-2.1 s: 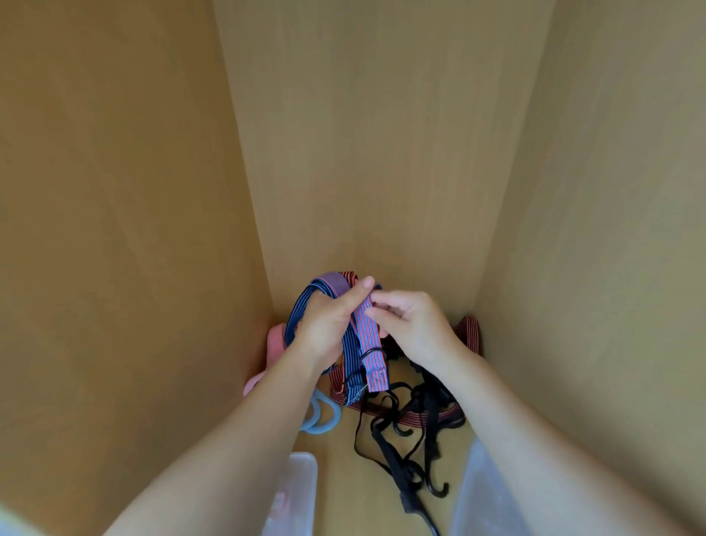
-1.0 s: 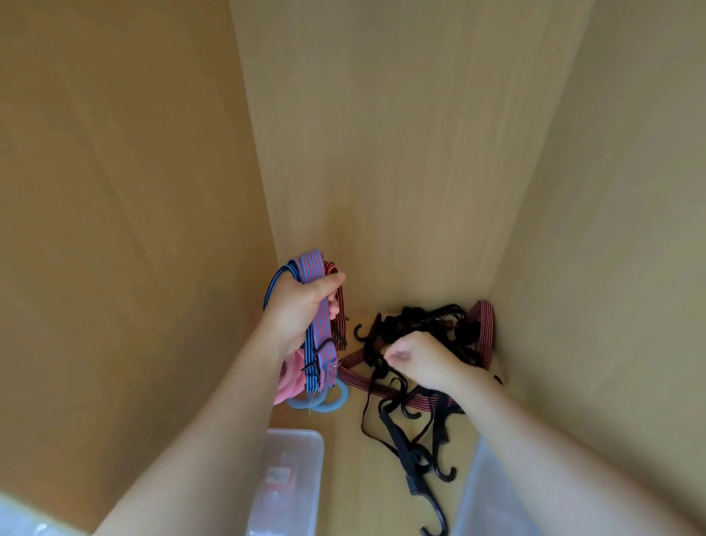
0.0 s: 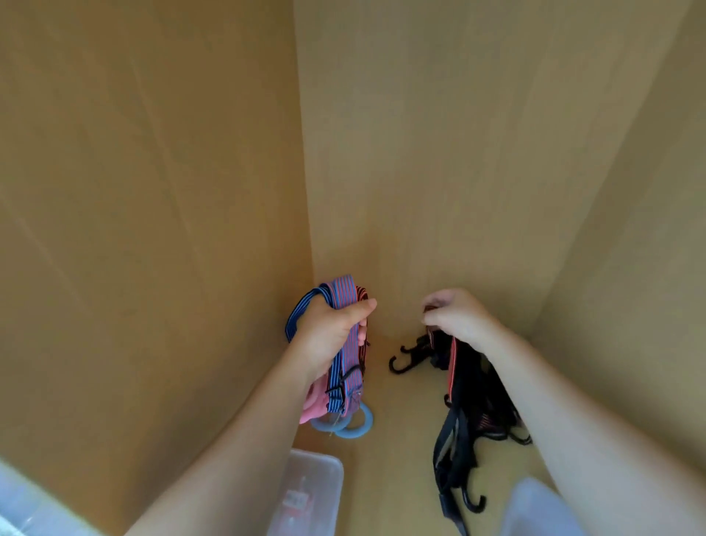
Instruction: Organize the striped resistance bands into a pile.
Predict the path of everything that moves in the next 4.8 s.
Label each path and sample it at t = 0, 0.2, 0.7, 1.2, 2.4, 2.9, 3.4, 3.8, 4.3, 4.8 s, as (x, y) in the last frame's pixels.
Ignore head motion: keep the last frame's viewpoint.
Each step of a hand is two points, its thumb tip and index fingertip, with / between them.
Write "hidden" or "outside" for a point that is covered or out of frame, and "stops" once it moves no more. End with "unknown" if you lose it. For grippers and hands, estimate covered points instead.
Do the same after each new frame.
bundle of blue, purple and red striped bands: (343, 337) (368, 312) (425, 249) (427, 245) (395, 296) (380, 286) (393, 318) (394, 313) (350, 337) (339, 364)
red and black striped band: (445, 329) (499, 251) (616, 95) (569, 88) (449, 103) (418, 135) (444, 272) (440, 276) (387, 317) (373, 337)
tangle of black hooked cords: (469, 398) (491, 385) (511, 406) (511, 406) (511, 406) (511, 406) (511, 406) (511, 406) (511, 406) (469, 376)
left hand: (370, 303)/(360, 312) (396, 271)/(387, 280) (479, 208)/(468, 219) (497, 210)/(485, 206) (452, 271)/(443, 274) (432, 243)/(413, 263) (455, 273)/(443, 285) (461, 284)/(450, 271) (397, 301)/(390, 314) (391, 335)/(380, 344)
right hand: (423, 326)/(413, 311) (471, 257)/(462, 238) (541, 101)/(529, 77) (504, 126)/(481, 124) (444, 156)/(426, 172) (437, 331)/(427, 326) (449, 232)/(442, 234) (435, 230)/(437, 233) (420, 329)/(424, 316) (382, 400)/(392, 365)

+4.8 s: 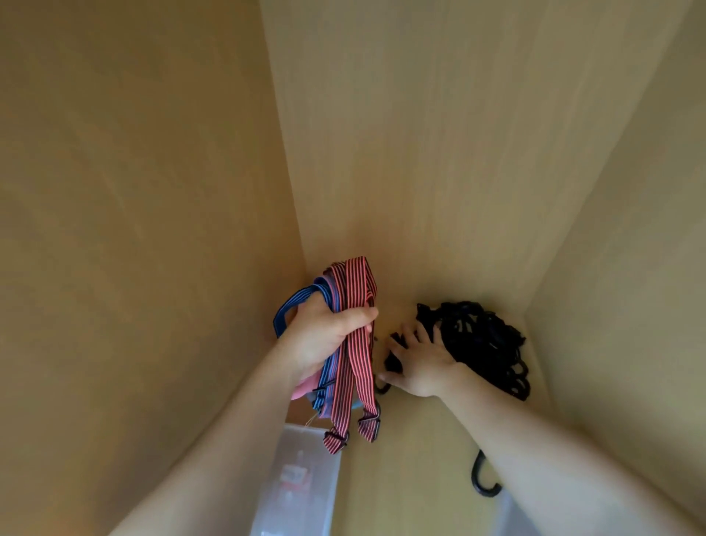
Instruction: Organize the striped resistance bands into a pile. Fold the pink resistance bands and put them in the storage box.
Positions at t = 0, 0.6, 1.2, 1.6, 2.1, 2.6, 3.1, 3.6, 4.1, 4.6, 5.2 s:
bundle of blue, purple and red striped bands: (327, 343) (354, 341) (376, 332) (392, 310) (403, 322) (394, 352) (390, 361) (397, 349) (387, 347) stops
red and black striped band: (355, 320) (384, 319) (406, 316) (421, 299) (434, 319) (423, 340) (415, 355) (424, 357) (429, 354) (422, 353) (419, 358)
tangle of black hooked cords: (469, 348) (513, 353) (510, 359) (515, 359) (515, 359) (515, 359) (515, 359) (512, 357) stops
left hand: (382, 309)/(372, 318) (404, 309)/(397, 319) (424, 305)/(418, 318) (441, 275)/(432, 277) (470, 279)/(454, 296) (393, 292)/(384, 315) (391, 305)/(388, 298) (423, 337)/(399, 302) (452, 380)/(434, 331) (448, 378)/(425, 329) (417, 414)/(415, 376)
right hand: (378, 371)/(389, 334) (459, 354)/(467, 324) (480, 361)/(481, 318) (413, 322)/(405, 312) (429, 302)/(421, 294) (405, 315)/(405, 323) (414, 316)/(424, 294) (460, 336)/(462, 316) (454, 382)/(458, 345) (471, 369)/(475, 336) (486, 411)/(489, 414)

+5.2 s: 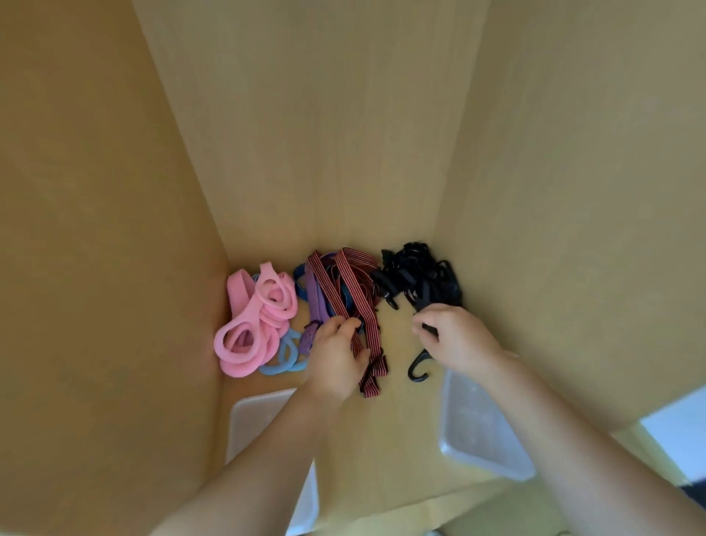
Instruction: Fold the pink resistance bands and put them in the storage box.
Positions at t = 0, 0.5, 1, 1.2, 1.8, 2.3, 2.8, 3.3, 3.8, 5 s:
clear plastic storage box: (483, 422) (485, 404) (484, 392) (486, 394) (408, 429) (379, 416) (422, 404) (391, 390) stops
stack of translucent plastic boxes: (483, 425) (483, 425) (483, 425) (483, 425) (483, 425) (483, 425) (503, 396) (478, 361) stops
left hand: (365, 349)/(356, 319) (364, 430)/(376, 435) (358, 503)/(366, 481) (345, 500)/(353, 476) (308, 468)/(316, 441) (308, 485)/(313, 441) (305, 476)/(305, 433) (304, 445)/(300, 406) (267, 440)/(266, 420) (256, 392)/(255, 357)
right hand: (417, 325)/(420, 328) (473, 464)/(475, 459) (498, 448)/(503, 464) (489, 439)/(506, 457) (419, 481)/(443, 504) (393, 469)/(394, 483) (438, 456)/(446, 477) (387, 474)/(387, 440) (306, 387)/(300, 370) (257, 354)/(245, 342)

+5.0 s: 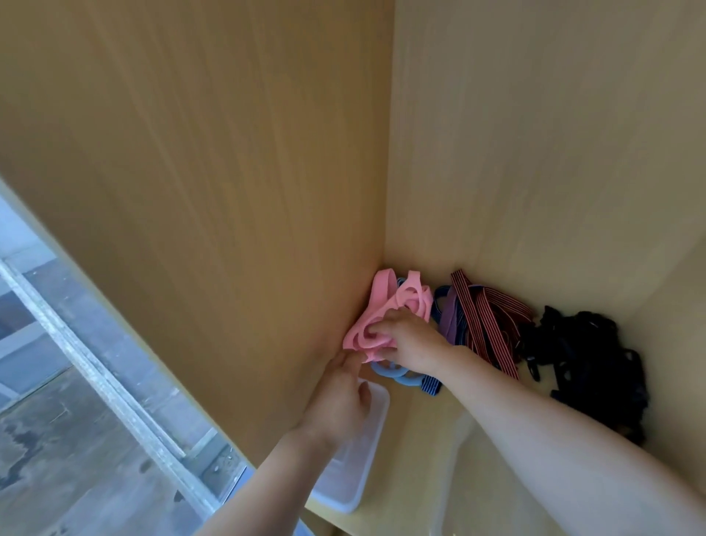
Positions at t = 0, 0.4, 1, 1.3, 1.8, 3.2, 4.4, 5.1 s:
light pink resistance band: (386, 312) (387, 307) (400, 269) (433, 219) (457, 232) (359, 278) (378, 254) (437, 146)
bunch of pink resistance bands: (409, 306) (409, 306) (409, 306) (409, 306) (409, 306) (402, 311) (418, 256) (520, 129)
left hand: (360, 380)/(371, 350) (372, 371)/(387, 343) (374, 337)/(386, 326) (392, 249)/(397, 223) (401, 119)/(429, 115) (364, 193)/(374, 207) (386, 156)/(397, 176) outside
right hand: (374, 347)/(369, 332) (401, 327)/(401, 330) (422, 273)/(408, 265) (451, 173)/(440, 175) (479, 118)/(470, 88) (401, 312)/(402, 320) (468, 188)/(455, 173) outside

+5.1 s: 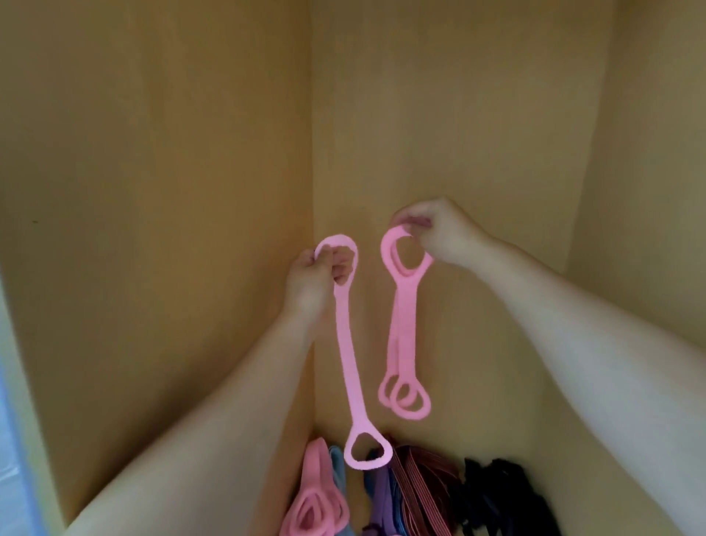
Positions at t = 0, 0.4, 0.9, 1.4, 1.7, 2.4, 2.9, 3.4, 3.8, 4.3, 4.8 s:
light pink resistance band: (347, 356) (343, 343) (410, 369) outside stops
bunch of pink resistance bands: (405, 323) (401, 343) (386, 341) (377, 381) (383, 382) (385, 382) (398, 363) (449, 399) (434, 375) (414, 372) (409, 384)
left hand: (325, 251)/(341, 253) (347, 240)/(359, 238) (364, 223)/(387, 232) (371, 246)/(396, 260) (358, 247)/(382, 263) (371, 261)/(384, 267) (372, 267)/(384, 264) (389, 344)/(420, 328) (429, 364)/(411, 324) (394, 331)/(390, 335) (408, 370)/(399, 343)
right hand: (409, 227)/(389, 225) (415, 200)/(396, 192) (383, 224)/(368, 205) (388, 259)/(362, 245) (383, 261)/(372, 238) (391, 256)/(379, 241) (381, 354)/(376, 346) (426, 308)/(395, 353) (412, 317)/(409, 351) (405, 305)/(386, 358) (399, 350)/(396, 382)

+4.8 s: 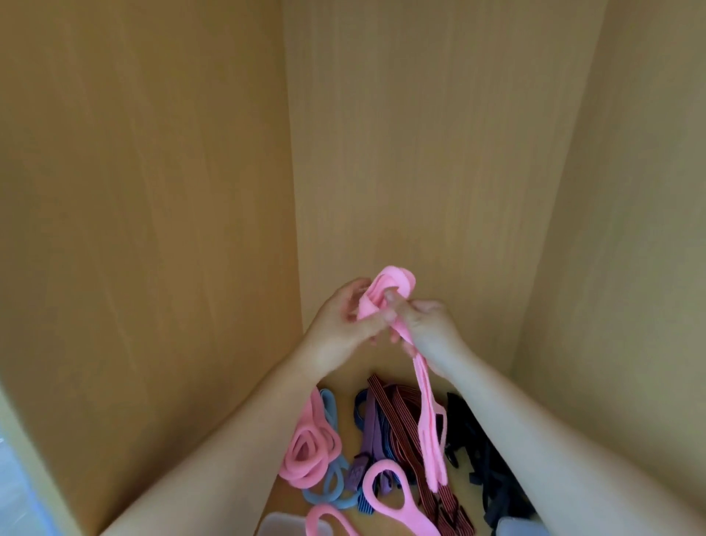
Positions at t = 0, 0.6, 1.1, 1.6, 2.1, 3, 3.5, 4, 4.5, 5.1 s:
bunch of pink resistance bands: (399, 320) (408, 345) (402, 351) (401, 351) (395, 350) (391, 357) (396, 350) (393, 357) (399, 363) (397, 370)
left hand: (396, 312)/(386, 286) (402, 333)/(404, 296) (389, 331)/(392, 320) (396, 346)/(383, 310) (389, 341)/(390, 323) (387, 349)/(389, 319) (398, 338)/(400, 314) (389, 343)/(394, 312) (401, 354)/(397, 324) (413, 377)/(405, 335)
right hand: (386, 293)/(384, 325) (393, 309)/(383, 324) (382, 311)/(376, 332) (388, 321)/(391, 343) (387, 326)/(382, 355) (380, 322)/(377, 350) (392, 317)/(378, 339) (388, 311)/(373, 337) (396, 335)/(388, 351) (398, 329)/(384, 345)

